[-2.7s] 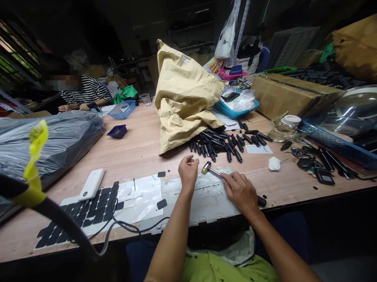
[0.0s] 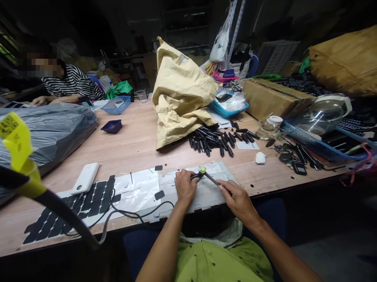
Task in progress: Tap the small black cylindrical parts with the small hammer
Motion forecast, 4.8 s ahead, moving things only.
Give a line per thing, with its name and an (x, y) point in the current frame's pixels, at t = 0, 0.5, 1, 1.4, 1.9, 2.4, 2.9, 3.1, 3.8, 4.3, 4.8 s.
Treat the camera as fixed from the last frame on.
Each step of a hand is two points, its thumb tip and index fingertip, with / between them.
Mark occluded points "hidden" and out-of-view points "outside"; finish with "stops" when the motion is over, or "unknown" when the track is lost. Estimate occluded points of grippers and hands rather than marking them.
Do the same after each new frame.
small hammer with yellow tip: (223, 188) (221, 180) (223, 170) (224, 170) (223, 169) (222, 169) (223, 170) (223, 170) (221, 173) (220, 170) (222, 170)
black cylindrical part: (196, 176) (198, 176) (200, 180) (208, 204) hidden hidden hidden hidden hidden hidden hidden
black cylindrical part: hidden hidden hidden hidden hidden hidden hidden hidden hidden (182, 149) (192, 172)
left hand: (195, 178)/(197, 176) (196, 179)/(197, 176) (199, 183)/(199, 181) (210, 210)/(210, 203) (212, 231)/(213, 219) (210, 228)/(210, 220) (214, 206)/(205, 200) (203, 180)/(193, 175) (189, 140)/(189, 140) (184, 150)/(183, 150) (193, 174)/(194, 169)
right hand: (220, 185)/(213, 182) (220, 180)/(213, 176) (218, 167)/(212, 164) (218, 167)/(213, 164) (218, 167)/(213, 163) (217, 167)/(212, 163) (217, 166)/(212, 164) (217, 167)/(212, 164) (215, 169)/(210, 166) (214, 167)/(209, 164) (215, 165)/(210, 162)

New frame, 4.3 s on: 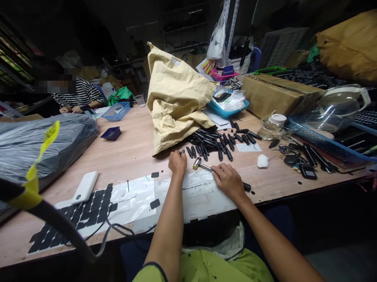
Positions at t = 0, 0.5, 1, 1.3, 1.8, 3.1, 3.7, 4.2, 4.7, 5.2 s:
small hammer with yellow tip: (221, 175) (223, 174) (219, 187) (215, 187) (228, 177) (225, 179) (223, 177) (224, 176) (217, 186) (214, 188)
black cylindrical part: (181, 154) (192, 177) (195, 176) (195, 177) (196, 178) hidden hidden hidden hidden hidden
black cylindrical part: hidden (180, 156) (180, 156) (180, 156) (180, 156) hidden (189, 177) stops
left hand: (183, 155)/(182, 155) (193, 180)/(193, 174) (193, 180)/(195, 177) (195, 180)/(196, 177) (195, 180)/(197, 176) (193, 148)/(194, 147) (185, 180)/(188, 165) (189, 179)/(191, 176) (193, 179)/(194, 175) (194, 180)/(194, 177)
right hand: (214, 172)/(209, 168) (215, 169)/(211, 166) (218, 186)/(210, 180) (214, 188)/(206, 181) (222, 173)/(216, 170) (219, 176)/(213, 171) (217, 174)/(212, 170) (219, 173)/(213, 169) (214, 185)/(207, 179) (212, 185)/(206, 181)

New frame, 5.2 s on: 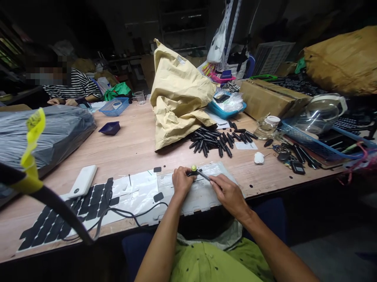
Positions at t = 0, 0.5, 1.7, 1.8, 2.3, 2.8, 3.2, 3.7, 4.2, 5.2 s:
small hammer with yellow tip: (214, 183) (225, 175) (220, 176) (221, 176) (220, 174) (217, 181) (214, 183) (222, 175) (223, 178) (221, 178)
black cylindrical part: hidden hidden hidden (187, 146) (189, 171) (191, 171) (191, 172) (191, 172) hidden hidden
left hand: (193, 176)/(194, 173) (194, 179)/(195, 176) (189, 146)/(190, 144) (187, 148)/(188, 147) (186, 174)/(188, 169) (186, 173)/(191, 171) (187, 173)/(191, 171) (187, 173)/(191, 171) (211, 211)/(211, 198) (186, 170)/(186, 166)
right hand: (212, 180)/(205, 177) (217, 171)/(213, 168) (214, 173)/(209, 169) (214, 173)/(210, 169) (214, 171)/(209, 167) (215, 180)/(209, 174) (212, 182)/(204, 176) (218, 173)/(213, 170) (217, 174)/(213, 170) (214, 174)/(211, 171)

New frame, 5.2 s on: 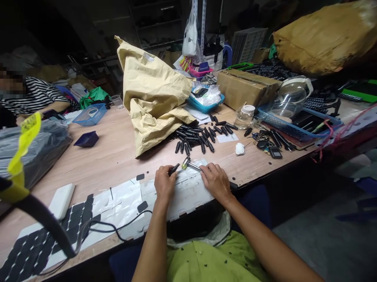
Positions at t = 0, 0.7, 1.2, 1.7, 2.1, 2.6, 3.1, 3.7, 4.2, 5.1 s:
small hammer with yellow tip: (209, 174) (207, 174) (204, 178) (201, 182) (214, 171) (213, 172) (212, 174) (211, 172) (204, 181) (216, 169)
black cylindrical part: (174, 169) (180, 171) (182, 172) (183, 172) (185, 172) hidden hidden hidden hidden hidden
black cylindrical part: (178, 146) (178, 146) (178, 146) (178, 146) (178, 146) (178, 146) (170, 145) (180, 173) (181, 172) (184, 173)
left hand: (175, 171)/(175, 167) (179, 175)/(179, 170) (182, 176)/(181, 172) (183, 175)/(182, 172) (183, 175)/(183, 171) (205, 208)/(201, 193) (171, 147)/(171, 145) (179, 176)/(181, 171) (181, 173)/(183, 170) (186, 173)/(186, 172)
right hand: (202, 171)/(199, 168) (204, 172)/(198, 169) (201, 178)/(195, 174) (197, 180)/(191, 178) (207, 168)/(203, 166) (206, 169)/(203, 167) (204, 170)/(201, 168) (205, 169)/(201, 166) (201, 179)/(196, 176) (209, 165)/(206, 164)

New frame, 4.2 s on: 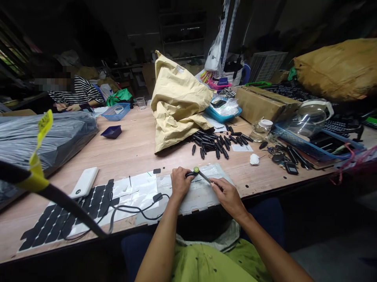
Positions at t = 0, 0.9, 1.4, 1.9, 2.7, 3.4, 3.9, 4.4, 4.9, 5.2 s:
small hammer with yellow tip: (214, 186) (227, 177) (223, 176) (221, 177) (224, 176) (217, 185) (228, 177) (226, 177) stops
black cylindrical part: (194, 149) (194, 149) (194, 149) (192, 148) (192, 175) (193, 174) (194, 175) (205, 205) hidden hidden
left hand: (191, 176)/(193, 173) (196, 176)/(196, 175) (220, 232)/(220, 221) (193, 147)/(190, 146) (190, 177)/(192, 174) (192, 176)/(194, 173) (193, 176)/(195, 174) (205, 209)/(206, 205) (196, 160)/(201, 157) (198, 156)/(202, 157)
right hand: (212, 182)/(207, 180) (220, 172)/(216, 170) (217, 172)/(214, 170) (216, 173)/(212, 171) (218, 173)/(214, 172) (214, 183)/(207, 178) (220, 174)/(215, 170) (219, 173)/(215, 169) (219, 174)/(214, 171) (219, 174)/(213, 171)

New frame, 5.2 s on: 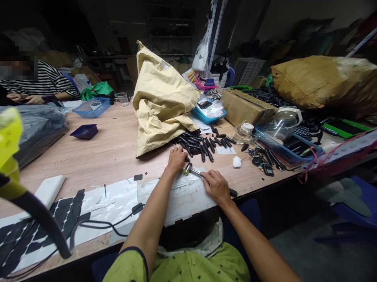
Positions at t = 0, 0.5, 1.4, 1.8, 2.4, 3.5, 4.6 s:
small hammer with yellow tip: (210, 180) (211, 178) (202, 187) (203, 180) (210, 175) (208, 178) (209, 174)
black cylindrical part: (187, 158) (175, 175) (178, 176) (179, 177) (193, 217) hidden hidden
left hand: (184, 158)/(188, 159) (173, 178)/(176, 174) (178, 179)/(180, 175) (179, 180)/(181, 177) (191, 221)/(195, 215) (179, 147)/(184, 147) (180, 181)/(178, 169)
right hand: (204, 176)/(199, 174) (204, 176)/(199, 172) (197, 185)/(191, 182) (200, 178)/(195, 175) (203, 172)/(200, 169) (202, 175)/(198, 172) (203, 172)/(199, 168)

